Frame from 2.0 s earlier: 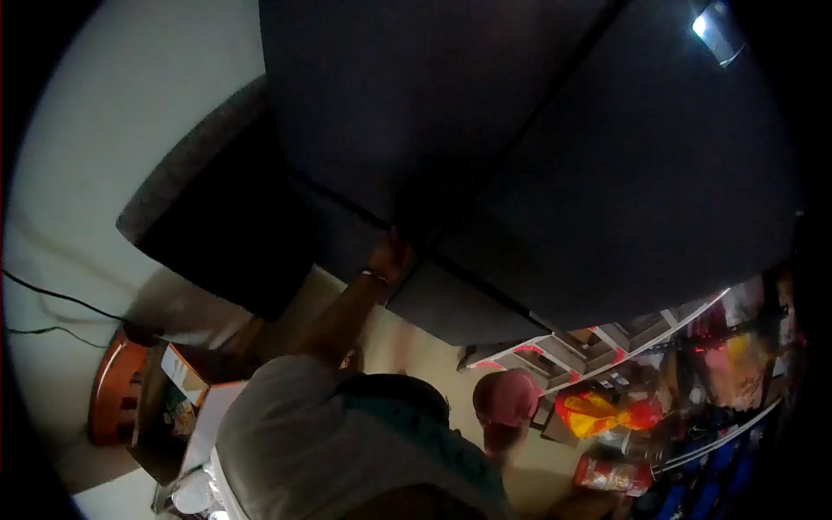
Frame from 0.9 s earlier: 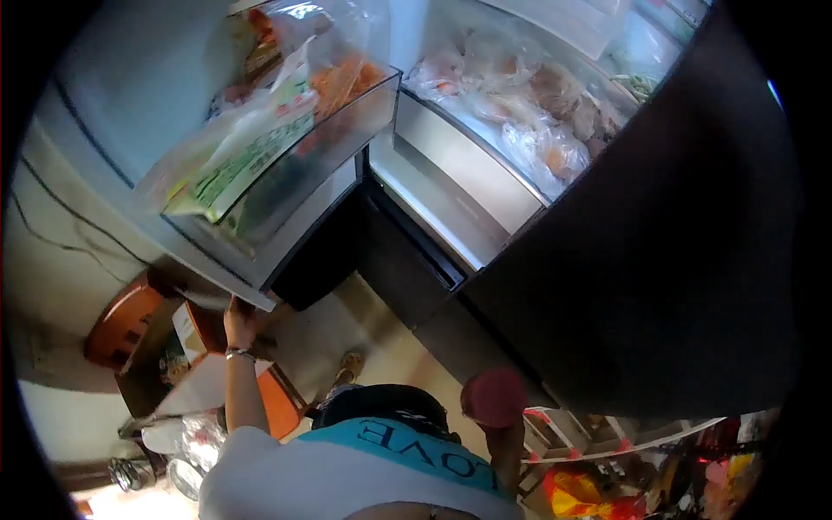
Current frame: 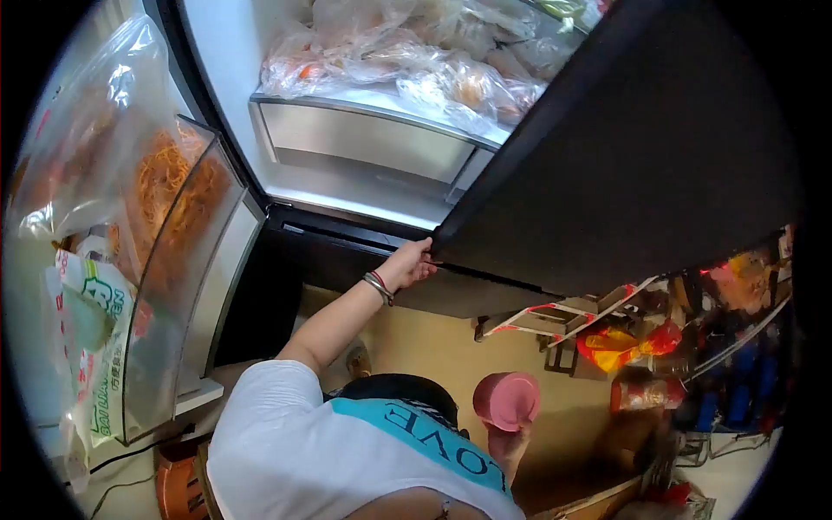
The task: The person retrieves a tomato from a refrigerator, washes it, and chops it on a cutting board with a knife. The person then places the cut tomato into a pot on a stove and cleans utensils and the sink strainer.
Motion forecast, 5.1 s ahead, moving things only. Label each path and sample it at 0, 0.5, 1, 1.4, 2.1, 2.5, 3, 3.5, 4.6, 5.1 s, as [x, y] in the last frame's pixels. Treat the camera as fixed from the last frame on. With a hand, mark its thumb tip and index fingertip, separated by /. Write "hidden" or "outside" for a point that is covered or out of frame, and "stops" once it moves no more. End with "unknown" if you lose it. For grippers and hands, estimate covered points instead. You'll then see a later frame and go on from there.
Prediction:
black refrigerator door with display panel: [637, 156] [645, 187] [729, 314] [696, 321] stops
round pink lidded container: [506, 400] [519, 446] [519, 470] [499, 477] [513, 262] [358, 148] [349, 145] [353, 148] hidden hidden
white refrigerator drawer: [364, 143] [364, 143] [364, 143] [364, 143] [356, 188] [357, 213] [356, 218] [358, 209] [356, 153] [367, 142]
red tomato: hidden hidden hidden hidden [302, 188] [302, 188] [302, 188] [302, 188] [501, 397] hidden
left hand: [431, 238]/[435, 251] [427, 298]/[433, 301] [473, 421]/[477, 419] [375, 171]/[381, 173] [344, 246]/[373, 243] [339, 280]/[368, 272] [348, 286]/[366, 276] [345, 282]/[363, 275] [355, 184]/[383, 194] [362, 184]/[369, 192]
right hand: [525, 420]/[523, 394] [535, 462]/[531, 437] [525, 492]/[523, 477] [511, 483]/[507, 467] [560, 275]/[526, 239] [377, 130]/[370, 138] [356, 127]/[359, 138] [361, 149]/[374, 142] [503, 391]/[500, 383] [578, 407]/[584, 406]

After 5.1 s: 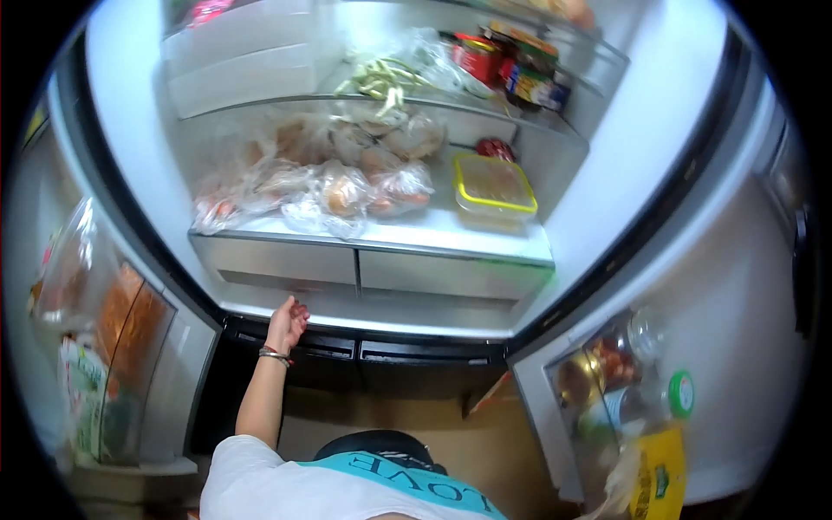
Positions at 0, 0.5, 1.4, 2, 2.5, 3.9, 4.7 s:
black refrigerator door with bagged food racks: [65, 273] [65, 273] [22, 299] hidden [133, 285] hidden hidden
black refrigerator door with display panel: [728, 325] [728, 325] [702, 237] [568, 143] [568, 143] hidden hidden
red tomato: hidden hidden hidden [471, 511] [510, 513] hidden hidden
left hand: [290, 296]/[298, 302] [225, 454]/[228, 451] [220, 455]/[213, 448] [229, 480]/[213, 470] [289, 442]/[312, 445] unknown
right hand: [561, 470]/[571, 467] [528, 416]/[538, 409] [427, 456]/[432, 445] [460, 503]/[486, 486] [498, 510]/[519, 494] unknown

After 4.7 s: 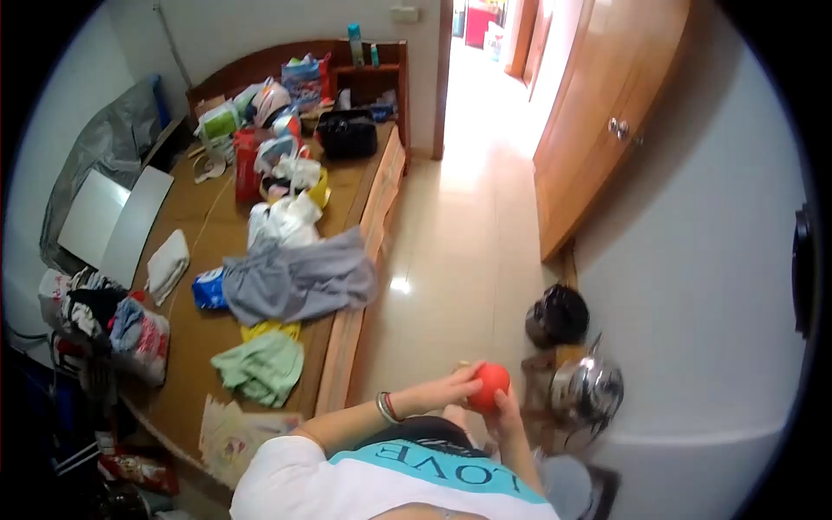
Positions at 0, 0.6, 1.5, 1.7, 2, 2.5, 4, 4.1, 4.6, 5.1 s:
red tomato: [487, 387] [553, 177] [529, 66] [513, 58] [484, 45] [426, 32] [336, 20] [335, 18] [334, 13] [345, 5]
left hand: [477, 381]/[483, 363] [451, 124]/[431, 103] [378, 22]/[367, 22] [373, 29]/[362, 30] [426, 54]/[419, 57] [436, 46]/[433, 49] [336, 18]/[334, 20] [336, 16]/[334, 17] [335, 12]/[333, 12] [345, 4]/[343, 3]
right hand: [500, 390]/[490, 368] [562, 169]/[549, 175] [529, 62]/[528, 67] [515, 53]/[511, 59] [484, 40]/[480, 46] [426, 28]/[423, 35] [338, 19]/[337, 22] [338, 17]/[336, 19] [336, 13]/[335, 14] [347, 5]/[346, 6]

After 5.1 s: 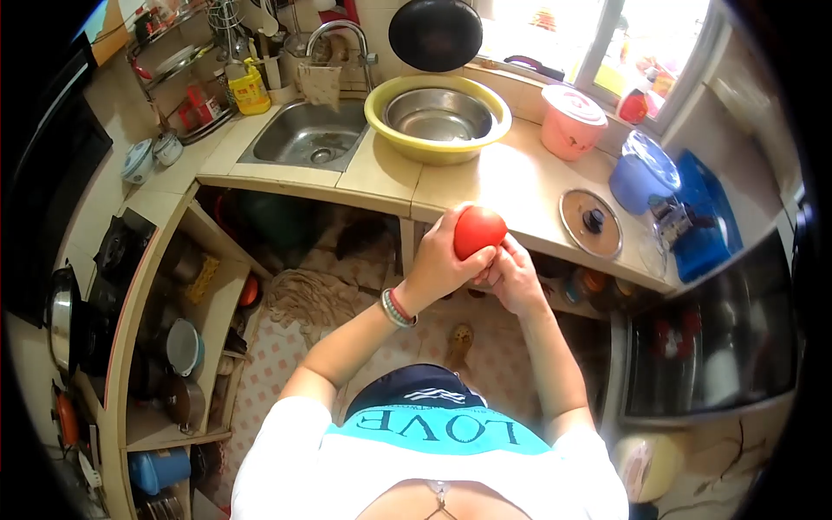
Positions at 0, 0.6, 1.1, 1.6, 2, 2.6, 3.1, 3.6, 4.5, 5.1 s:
red tomato: [480, 233] [506, 67] [476, 66] [464, 59] [445, 100] [440, 125] [397, 107] [296, 105] [304, 99] [308, 97]
yellow plastic basin: [437, 121] [437, 121] [437, 121] [437, 121] [437, 121] [437, 121] [420, 110] [298, 102] [286, 75] [293, 134]
stainless steel bowl: [438, 116] [438, 116] [438, 116] [438, 116] [438, 116] [438, 116] [424, 119] [307, 113] [288, 81] [297, 142]
left hand: [489, 250]/[471, 205] [485, 89]/[474, 79] [464, 93]/[452, 82] [443, 71]/[448, 81] [439, 122]/[427, 115] [431, 123]/[430, 129] [371, 125]/[372, 120] [271, 115]/[274, 110] [290, 58]/[285, 59] [236, 130]/[241, 130]
right hand: [495, 244]/[480, 231] [492, 97]/[477, 97] [463, 103]/[452, 101] [480, 107]/[470, 100] [672, 151]/[673, 148] [555, 111]/[547, 100] [402, 139]/[404, 135] [330, 152]/[326, 132] [252, 135]/[247, 144] [326, 116]/[334, 121]

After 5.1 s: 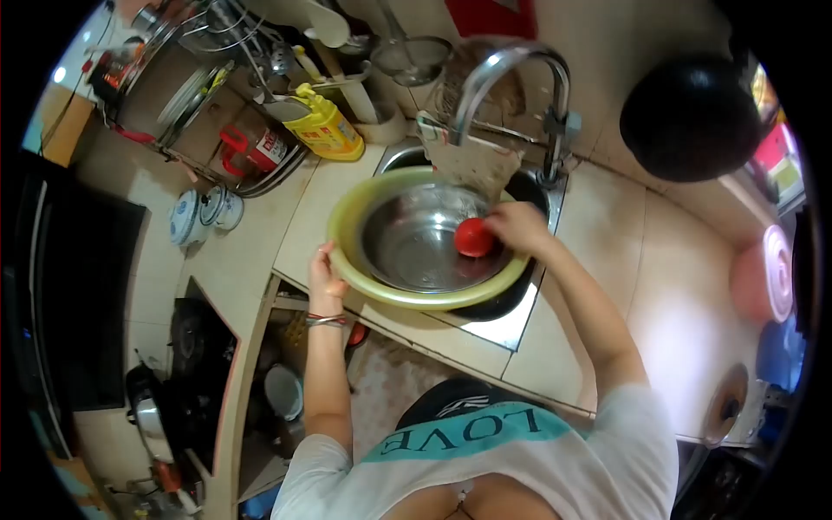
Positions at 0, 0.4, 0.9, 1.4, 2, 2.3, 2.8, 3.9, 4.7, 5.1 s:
red tomato: [473, 237] [405, 236] stops
yellow plastic basin: [428, 239] [426, 239] [424, 248] [451, 234] stops
stainless steel bowl: [432, 238] [428, 238] [427, 249] [454, 236] stops
round wooden cutting board: hidden hidden hidden hidden hidden [516, 312] [538, 306] [449, 404] [418, 246] [457, 247]
left hand: [326, 239]/[334, 235] [358, 247]/[357, 244] [337, 275]/[344, 264] [370, 272]/[372, 279] [391, 423]/[390, 424] [391, 452]/[391, 451] [415, 446]/[416, 446] [426, 408]/[440, 405] [333, 237]/[351, 249] [399, 191]/[406, 201]
right hand: [488, 221]/[498, 222] [569, 136]/[564, 149] [514, 223]/[514, 221] [541, 226]/[550, 218] [440, 381]/[439, 377] [527, 314]/[534, 310] [553, 284]/[562, 280] [448, 409]/[459, 403] [488, 223]/[484, 236] [514, 277]/[510, 276]

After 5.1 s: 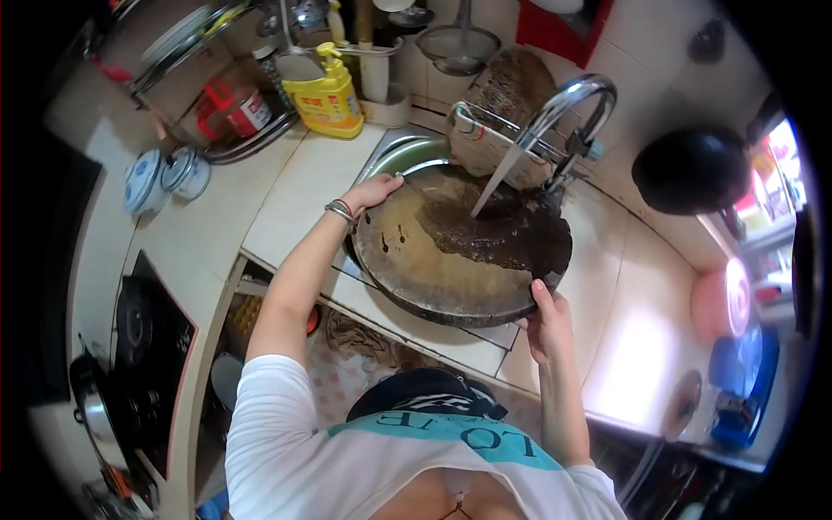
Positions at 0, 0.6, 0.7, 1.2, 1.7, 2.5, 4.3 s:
red tomato: [475, 224] [475, 224] [475, 224] [475, 224] [446, 264] [434, 256] hidden
round wooden cutting board: [460, 244] [566, 333] [580, 337] [587, 324] stops
left hand: [402, 178]/[404, 190] [520, 294]/[492, 274] [541, 306]/[514, 282] [529, 280]/[515, 270] [452, 241]/[450, 245] [435, 277]/[453, 257] unknown
right hand: [539, 280]/[526, 279] [629, 375]/[617, 367] [639, 372]/[629, 363] [641, 348]/[645, 341] [461, 232]/[465, 243] outside unknown

